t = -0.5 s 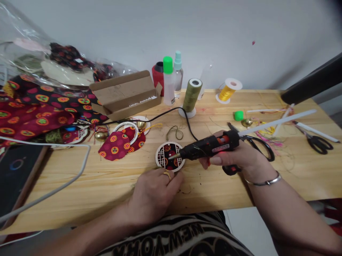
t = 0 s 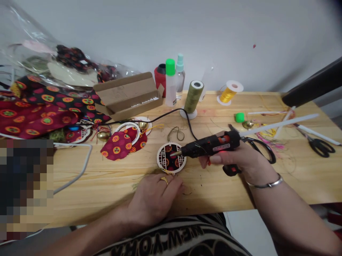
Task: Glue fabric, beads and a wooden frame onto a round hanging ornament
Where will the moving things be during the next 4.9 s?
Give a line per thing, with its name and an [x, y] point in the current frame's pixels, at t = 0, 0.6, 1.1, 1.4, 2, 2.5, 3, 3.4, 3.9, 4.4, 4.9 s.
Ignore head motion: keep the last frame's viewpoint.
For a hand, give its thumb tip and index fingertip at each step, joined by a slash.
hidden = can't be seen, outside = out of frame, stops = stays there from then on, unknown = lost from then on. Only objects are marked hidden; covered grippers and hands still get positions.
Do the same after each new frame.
black hot glue gun: [214, 144] [211, 150] [208, 156] [204, 156] [203, 156] [203, 156] stops
left hand: [180, 182]/[177, 185] [161, 167]/[160, 172] [164, 195]/[164, 206] [164, 195]/[165, 204] [165, 198]/[165, 205] [166, 198]/[166, 205] [166, 198]/[165, 205] [166, 197]/[165, 205] [169, 159]/[168, 164] [172, 158]/[169, 166] [170, 168]/[168, 173]
right hand: [211, 162]/[205, 159] [207, 169]/[205, 166] [202, 172]/[207, 172] [198, 172]/[203, 170] [197, 172]/[200, 170] [197, 171]/[200, 167] [197, 172]/[198, 169] [198, 173]/[204, 173] [196, 173]/[203, 167] [196, 175]/[207, 175] [197, 174]/[207, 175]

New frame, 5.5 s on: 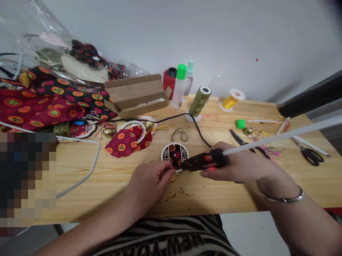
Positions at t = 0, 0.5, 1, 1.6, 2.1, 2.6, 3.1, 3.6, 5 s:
black hot glue gun: [207, 159] [208, 159] [214, 155] [234, 130] [232, 133] [231, 134] [229, 134] stops
left hand: [173, 169]/[173, 173] [172, 169]/[173, 172] [172, 170]/[173, 173] [177, 166]/[179, 168] [175, 167]/[178, 167] [169, 179]/[181, 170] [169, 179]/[178, 168] [168, 178]/[176, 165] [163, 165]/[169, 152]
right hand: [202, 173]/[213, 174] [205, 173]/[213, 173] [212, 171]/[215, 173] [241, 133]/[231, 145] [238, 140]/[228, 150] [236, 141]/[227, 150] [235, 141]/[225, 151] [234, 141]/[224, 149] [231, 142]/[224, 151]

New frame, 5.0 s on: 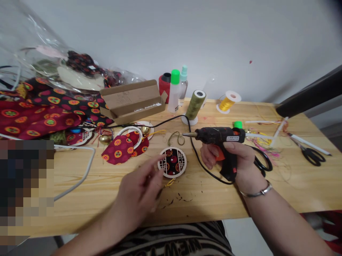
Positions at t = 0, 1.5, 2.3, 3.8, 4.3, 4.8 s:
black hot glue gun: [222, 138] [212, 142] [209, 154] [203, 177] stops
left hand: [159, 172]/[165, 157] [153, 145]/[151, 143] [154, 144]/[151, 144] [152, 144]/[153, 148] stops
right hand: [226, 147]/[220, 155] [206, 155]/[204, 163] [203, 165]/[205, 161] [198, 182]/[209, 187] [203, 184]/[207, 186] [204, 186]/[208, 188]

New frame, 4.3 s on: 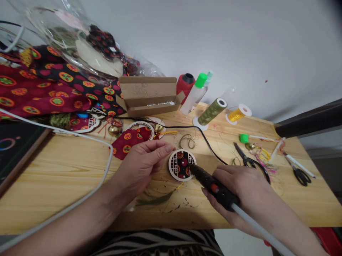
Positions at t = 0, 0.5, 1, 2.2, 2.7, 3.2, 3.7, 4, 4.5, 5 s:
black hot glue gun: [215, 187] [214, 188] [215, 188] [255, 153] [248, 140] [245, 144] stops
left hand: [177, 146]/[174, 152] [176, 146]/[174, 151] [177, 146]/[174, 150] [186, 158]/[183, 152] [192, 163]/[197, 164] [187, 162]/[191, 162] [187, 161]/[190, 161] [187, 162]/[190, 161] [186, 162]/[189, 160] [182, 172]/[191, 162]
right hand: [216, 192]/[221, 195] [216, 194]/[222, 197] [216, 192]/[222, 196] [256, 153]/[245, 167] [250, 139]/[239, 151] [249, 147]/[236, 158] [248, 147]/[237, 159] [249, 148]/[237, 159] [248, 148]/[235, 159] [250, 148]/[233, 159]

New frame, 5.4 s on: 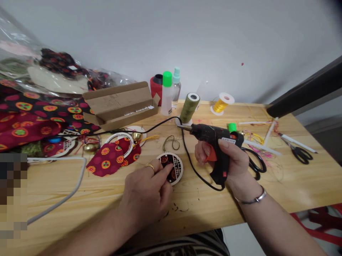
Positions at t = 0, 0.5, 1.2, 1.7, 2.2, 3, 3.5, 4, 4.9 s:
black hot glue gun: [217, 139] [217, 140] [218, 140] [218, 140] [218, 139] [217, 141] [216, 141] [215, 142] [195, 165]
left hand: [164, 178]/[174, 165] [166, 181]/[174, 166] [168, 182]/[174, 166] [168, 182]/[175, 166] [142, 151]/[144, 139] [139, 149]/[145, 158] [147, 160]/[152, 149] [151, 164]/[155, 156] [149, 157]/[146, 160]
right hand: [220, 142]/[208, 155] [219, 142]/[208, 156] [220, 143]/[210, 157] [219, 143]/[209, 156] [220, 143]/[209, 156] [218, 145]/[207, 157] [215, 145]/[206, 157] [214, 146]/[205, 159] [188, 178]/[193, 180]

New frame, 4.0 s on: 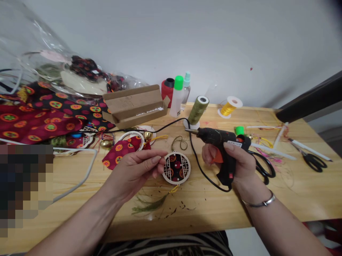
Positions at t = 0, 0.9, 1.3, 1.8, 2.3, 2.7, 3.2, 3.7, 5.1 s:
black hot glue gun: [224, 142] [203, 164] [203, 165] [201, 165] [200, 165] [201, 165] [202, 165] [216, 158] [218, 162]
left hand: [163, 160]/[165, 153] [161, 154]/[158, 156] [162, 153]/[159, 156] [161, 154]/[159, 157] [160, 154]/[159, 158] [161, 154]/[159, 157] [160, 155]/[160, 153] [165, 159]/[165, 157] [169, 163]/[172, 159]
right hand: [224, 145]/[214, 158] [197, 176]/[201, 179] [196, 176]/[202, 179] [194, 175]/[200, 178] [194, 175]/[203, 178] [195, 175]/[204, 179] [195, 176]/[205, 180] [206, 170]/[212, 176] [212, 177]/[211, 174]

